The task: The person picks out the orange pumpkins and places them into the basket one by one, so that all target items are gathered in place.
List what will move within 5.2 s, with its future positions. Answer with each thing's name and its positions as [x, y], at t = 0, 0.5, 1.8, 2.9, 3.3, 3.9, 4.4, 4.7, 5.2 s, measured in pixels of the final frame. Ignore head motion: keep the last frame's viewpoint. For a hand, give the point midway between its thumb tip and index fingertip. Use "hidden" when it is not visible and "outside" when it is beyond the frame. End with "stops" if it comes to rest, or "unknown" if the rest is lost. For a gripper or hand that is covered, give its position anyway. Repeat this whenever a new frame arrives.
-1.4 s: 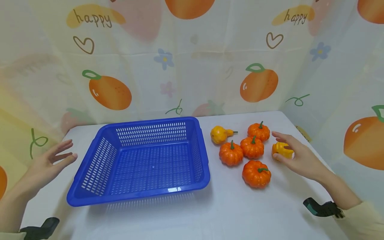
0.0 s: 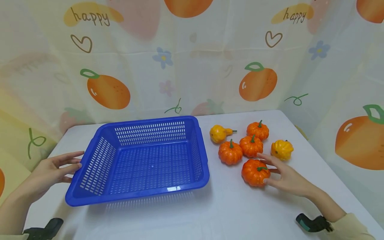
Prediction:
orange toy pumpkin: [256, 173] [255, 172] [253, 165] [236, 138] [223, 131] [201, 129] [179, 125] [168, 125] [147, 131]
right hand: [255, 167] [252, 170] [250, 163] [232, 137] [220, 129] [196, 129] [175, 124] [164, 125] [143, 131]

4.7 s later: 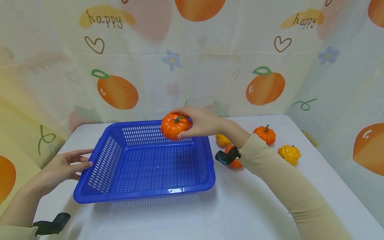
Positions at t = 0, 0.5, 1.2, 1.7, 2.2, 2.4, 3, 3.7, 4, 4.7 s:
orange toy pumpkin: [175, 126] [154, 131] [142, 145] [138, 146] [140, 149] [141, 151] stops
right hand: [171, 125] [151, 131] [138, 144] [134, 145] [137, 148] [137, 150] [135, 150] [137, 140] [138, 136] [152, 120]

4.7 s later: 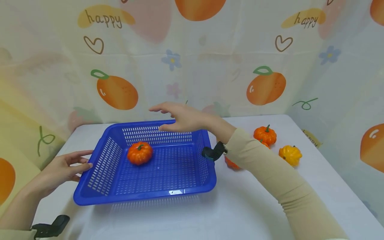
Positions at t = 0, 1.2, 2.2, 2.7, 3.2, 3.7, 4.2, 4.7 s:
right hand: [152, 120] [214, 114] [233, 135] [232, 144] [229, 148] [227, 152] stops

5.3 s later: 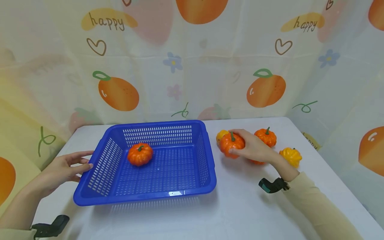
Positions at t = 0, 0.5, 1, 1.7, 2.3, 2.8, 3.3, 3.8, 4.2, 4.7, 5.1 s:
orange toy pumpkin: [232, 145] [227, 133] [220, 127] [206, 124] [187, 126] [177, 131] [170, 138] [168, 144] [169, 147] [170, 151] [169, 151]
right hand: [225, 141] [221, 129] [214, 124] [200, 120] [181, 123] [171, 127] [163, 135] [161, 140] [161, 144] [162, 146] [162, 147]

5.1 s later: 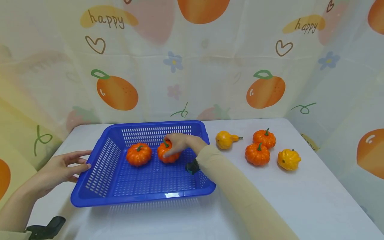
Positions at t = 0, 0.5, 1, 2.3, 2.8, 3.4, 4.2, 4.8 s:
right hand: [161, 148] [161, 148] [160, 145] [175, 129] [190, 126] [213, 129] [246, 129] [257, 133]

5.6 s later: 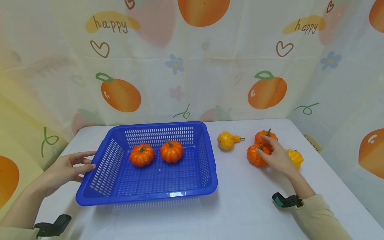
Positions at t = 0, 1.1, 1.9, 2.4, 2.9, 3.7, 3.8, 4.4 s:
orange toy pumpkin: [259, 155] [257, 155] [256, 155] [256, 152] [255, 146] [249, 135] [248, 134] [241, 126]
right hand: [254, 143] [251, 150] [251, 150] [250, 147] [249, 142] [242, 131] [241, 130] [233, 121]

